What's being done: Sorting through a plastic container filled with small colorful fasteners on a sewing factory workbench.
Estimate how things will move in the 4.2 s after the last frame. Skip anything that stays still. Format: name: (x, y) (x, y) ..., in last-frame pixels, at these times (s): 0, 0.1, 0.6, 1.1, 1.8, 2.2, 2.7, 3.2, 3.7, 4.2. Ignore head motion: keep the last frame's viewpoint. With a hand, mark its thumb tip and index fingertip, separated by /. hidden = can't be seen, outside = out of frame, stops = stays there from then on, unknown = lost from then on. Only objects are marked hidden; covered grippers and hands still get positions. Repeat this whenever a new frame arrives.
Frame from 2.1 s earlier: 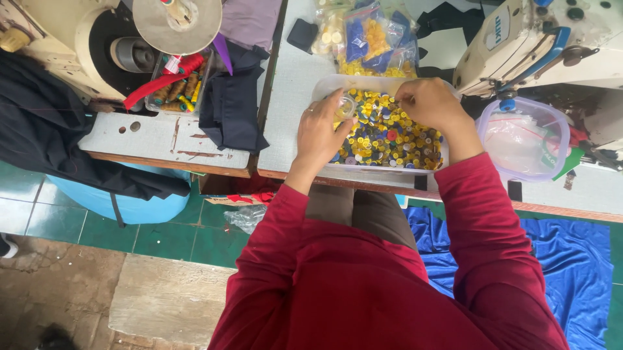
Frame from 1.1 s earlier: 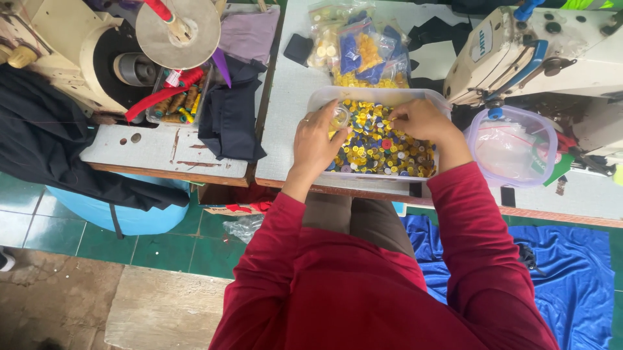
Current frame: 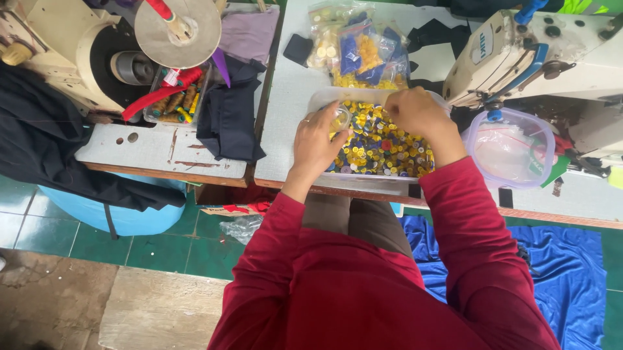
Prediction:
right hand: (395, 111)/(386, 111) (397, 116)/(390, 116) (393, 126)/(388, 124) (396, 124)/(392, 122) (393, 131)/(391, 128) (385, 123)/(385, 120) (382, 128)/(377, 126) (388, 121)/(383, 120) (356, 121)/(350, 122) (348, 108)/(337, 110)

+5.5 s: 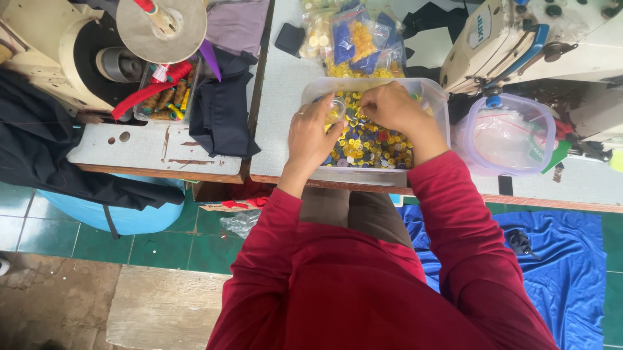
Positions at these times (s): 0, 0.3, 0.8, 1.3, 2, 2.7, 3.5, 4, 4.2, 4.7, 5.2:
right hand: (362, 108)/(358, 108) (364, 112)/(359, 111) (351, 97)/(344, 96) (348, 99)/(341, 97) (381, 102)/(364, 95) (389, 116)/(387, 111) (387, 127)/(380, 123) (384, 130)/(380, 125) (383, 131)/(379, 124) (384, 124)/(379, 126) (383, 114)/(376, 107)

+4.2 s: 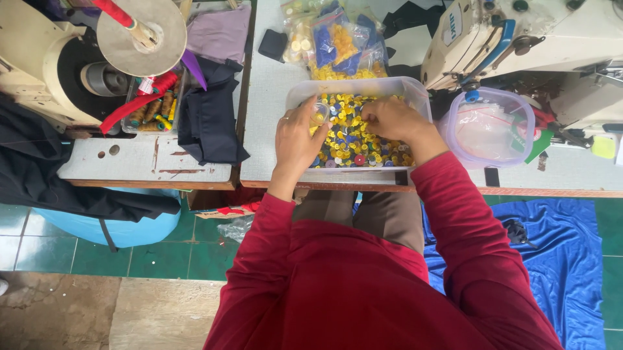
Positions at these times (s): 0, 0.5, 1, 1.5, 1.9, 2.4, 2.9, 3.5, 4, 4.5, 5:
right hand: (369, 129)/(365, 122) (370, 122)/(365, 125) (368, 112)/(361, 106) (325, 110)/(320, 109) (364, 119)/(359, 116) (360, 116)/(357, 115) (352, 109)/(349, 107) (344, 114)/(340, 114) (354, 102)/(349, 99) (347, 116)/(345, 111) (344, 103)/(343, 101)

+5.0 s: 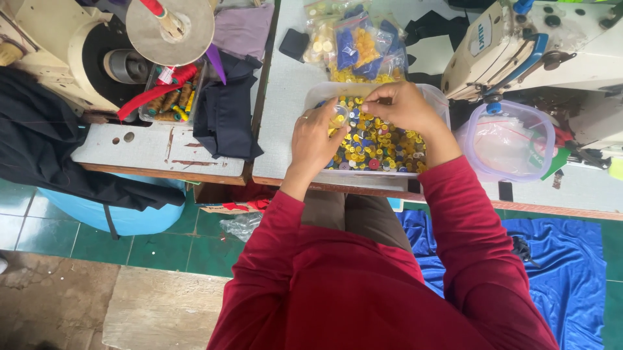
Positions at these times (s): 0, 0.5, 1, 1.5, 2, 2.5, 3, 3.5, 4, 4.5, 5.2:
small yellow button: (364, 108) (344, 102) hidden hidden hidden hidden hidden hidden hidden hidden hidden
right hand: (364, 106)/(364, 105) (350, 106)/(345, 105) (374, 119)/(372, 116) (372, 118)/(366, 120) (375, 111)/(370, 108) (353, 107)/(345, 107) (378, 117)/(366, 109) (362, 126)/(356, 127) (373, 112)/(365, 106) (368, 114)/(363, 112) (371, 129)/(369, 128)

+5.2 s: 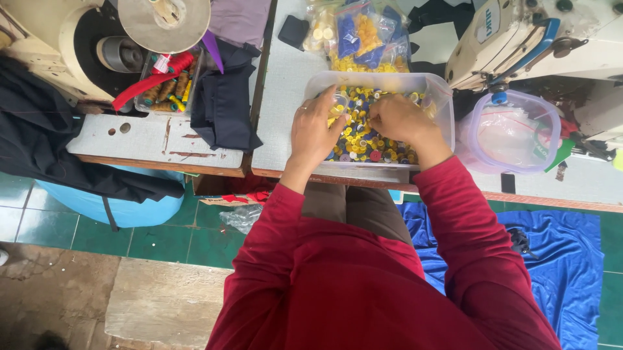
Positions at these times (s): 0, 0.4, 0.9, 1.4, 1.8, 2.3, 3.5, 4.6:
left hand: (346, 116)/(336, 87) (346, 117)/(336, 88) (345, 117)/(336, 88) (347, 118)/(336, 95) (343, 115)/(333, 88) (343, 115)/(333, 87) (343, 112)/(333, 85) (336, 107)/(321, 80)
right hand: (372, 119)/(370, 118) (376, 111)/(375, 106) (382, 97)/(378, 94) (347, 111)/(334, 111) (359, 136)/(345, 132) (352, 140)/(345, 136) (348, 86)/(343, 78) (377, 98)/(368, 97)

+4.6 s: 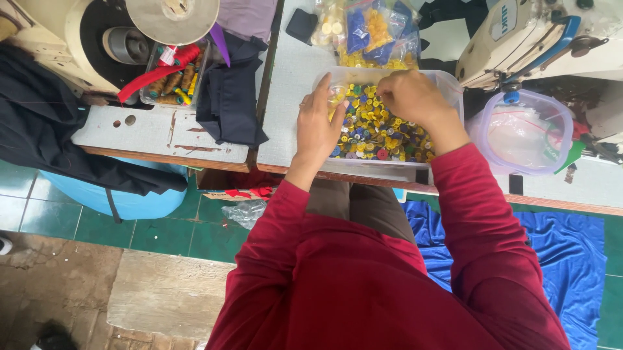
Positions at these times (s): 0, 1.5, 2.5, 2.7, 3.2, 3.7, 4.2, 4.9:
small yellow button: hidden hidden (379, 97) (377, 99) (346, 98) hidden hidden hidden
left hand: (344, 104)/(330, 76) (344, 105)/(332, 78) (353, 113)/(340, 82) stops
right hand: (386, 95)/(377, 94) (385, 110)/(376, 101) (382, 96)/(377, 92) (380, 102)/(376, 94) (352, 101)/(344, 96) (396, 92)/(389, 90) (387, 97)/(383, 94) (400, 92)/(394, 91)

